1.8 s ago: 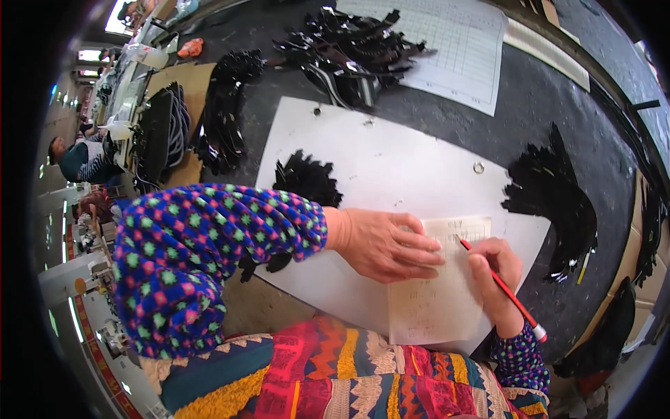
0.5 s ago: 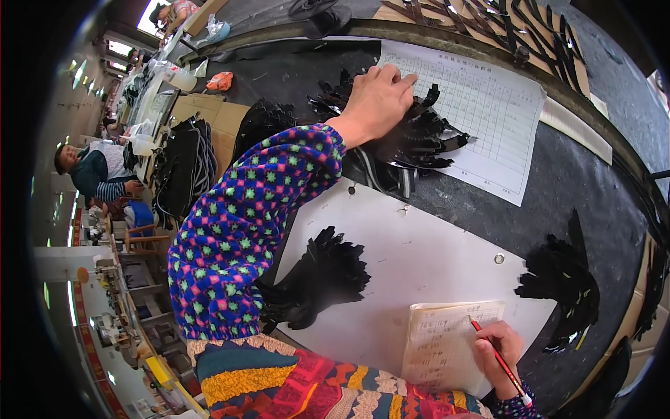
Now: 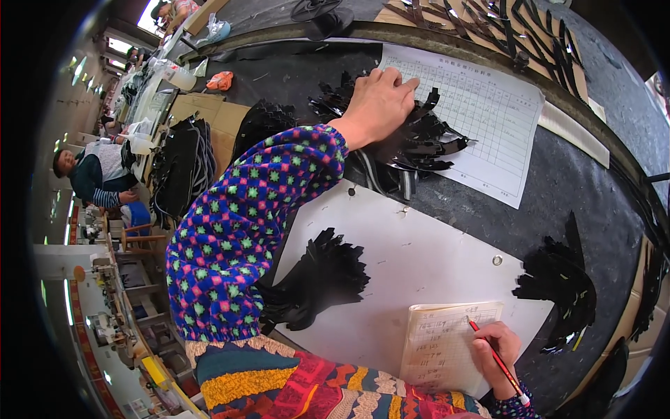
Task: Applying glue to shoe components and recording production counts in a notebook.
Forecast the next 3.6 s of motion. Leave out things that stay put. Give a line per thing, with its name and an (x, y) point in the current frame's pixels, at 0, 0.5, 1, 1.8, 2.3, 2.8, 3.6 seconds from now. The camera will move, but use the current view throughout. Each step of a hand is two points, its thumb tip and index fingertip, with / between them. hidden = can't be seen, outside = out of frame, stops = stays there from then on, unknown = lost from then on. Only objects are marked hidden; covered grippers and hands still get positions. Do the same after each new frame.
red and black pencil with eraser: (498, 360) (498, 359) (486, 360) (485, 353) stops
left hand: (409, 96)/(416, 83) (408, 95)/(410, 83) (408, 96)/(409, 86) (401, 73)/(393, 62) (395, 63)/(379, 53) (390, 57)/(387, 62) (388, 53)/(386, 57)

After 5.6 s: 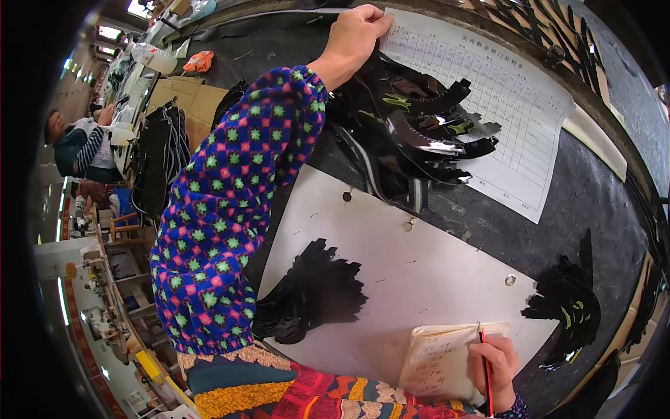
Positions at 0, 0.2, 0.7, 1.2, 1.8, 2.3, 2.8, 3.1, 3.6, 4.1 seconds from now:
red and black pencil with eraser: (487, 369) (486, 370) (498, 359) (501, 354) (500, 352) (500, 352) (495, 358) (490, 361) stops
curved glossy black strip: hidden hidden hidden hidden (310, 348) (322, 384) (329, 310) (342, 311) stops
left hand: (388, 19)/(386, 23) (382, 10)/(378, 12) (291, 219)/(287, 207) (314, 295)/(296, 286) (322, 330)/(316, 306) (330, 375)/(338, 348) (318, 298)/(318, 278) (435, 301)/(441, 285) (466, 280)/(477, 267) (468, 278)/(476, 267)
right hand: (475, 349)/(476, 346) (477, 344)/(478, 340) (486, 327)/(487, 324) (486, 324)/(488, 319) (485, 324)/(486, 320) (485, 324)/(484, 321) (479, 328)/(479, 326) (478, 330)/(479, 328) (479, 335)/(480, 333) (480, 339)/(481, 335)

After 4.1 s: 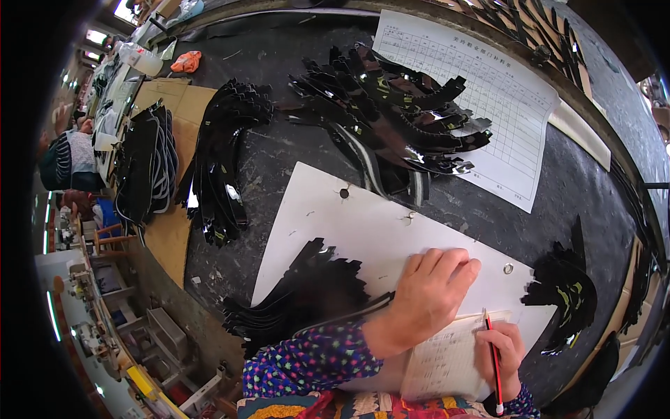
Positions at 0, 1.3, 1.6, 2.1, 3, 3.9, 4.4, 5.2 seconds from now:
red and black pencil with eraser: (495, 361) (512, 357) (510, 363) (540, 376) (529, 369) (525, 363) stops
left hand: (466, 279)/(474, 267) (465, 273)/(468, 251) (461, 279)/(467, 252) (457, 284)/(470, 265) (468, 273)/(476, 257) (469, 309)/(475, 261) (470, 307)/(478, 262) (471, 312)/(483, 265)
right hand: (480, 338)/(482, 333) (496, 328)/(491, 322) (489, 336)/(490, 330) (522, 347)/(520, 343) (523, 335)/(511, 331) (502, 324)/(491, 334) (495, 319)/(494, 331) (499, 325)/(497, 334)

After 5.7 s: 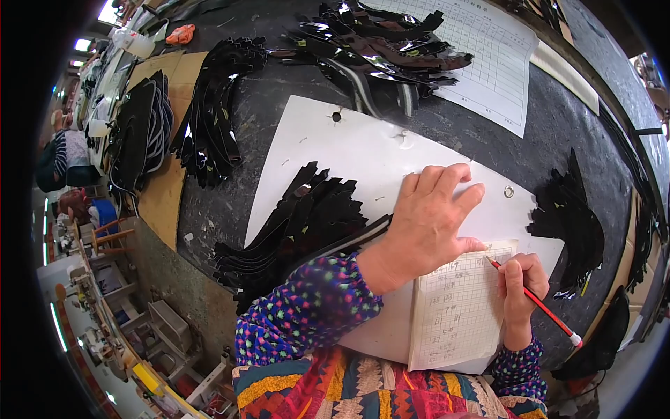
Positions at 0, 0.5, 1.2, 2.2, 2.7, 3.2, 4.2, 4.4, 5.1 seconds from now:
right hand: (509, 261)/(505, 272) (505, 262)/(504, 272) (502, 253)/(501, 263) (498, 251)/(501, 268) (499, 252)/(499, 267) (502, 252)/(500, 267) (497, 252)/(499, 268) stops

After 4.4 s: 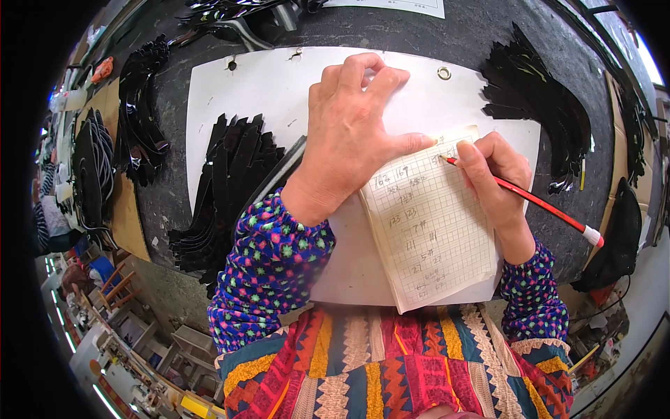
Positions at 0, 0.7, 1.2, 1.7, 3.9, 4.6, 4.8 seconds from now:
red and black pencil with eraser: (526, 195) (527, 197) (527, 204) (527, 200) (531, 199) (513, 173) (506, 201)
right hand: (456, 148)/(467, 168) (454, 147)/(467, 167) (455, 147)/(470, 170) (454, 149)/(468, 171) (462, 149)/(474, 173) (534, 164)/(549, 113) (546, 212)/(573, 189)

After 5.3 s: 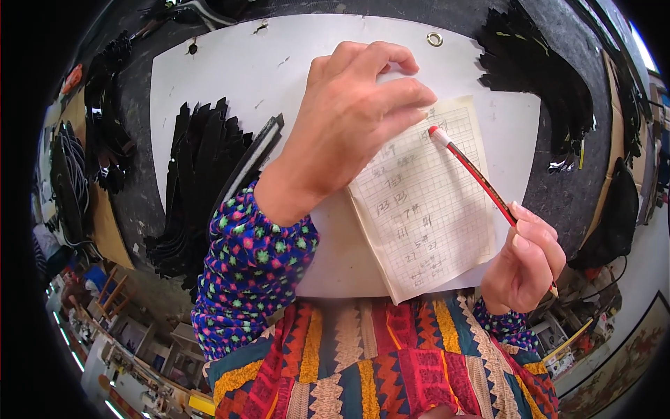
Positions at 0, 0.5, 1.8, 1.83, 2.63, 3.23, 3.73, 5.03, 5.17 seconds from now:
red and black pencil with eraser: (498, 201) (495, 203) (498, 209) (499, 208) (544, 150) (544, 188) (496, 219) (514, 195) (517, 197)
right hand: (508, 230)/(518, 234) (505, 235)/(513, 242) (504, 231)/(512, 250) (504, 231)/(512, 249) (551, 160)/(562, 126) (536, 162)/(474, 142) (458, 173)/(449, 143) (454, 145)/(468, 161) (453, 145)/(470, 164)

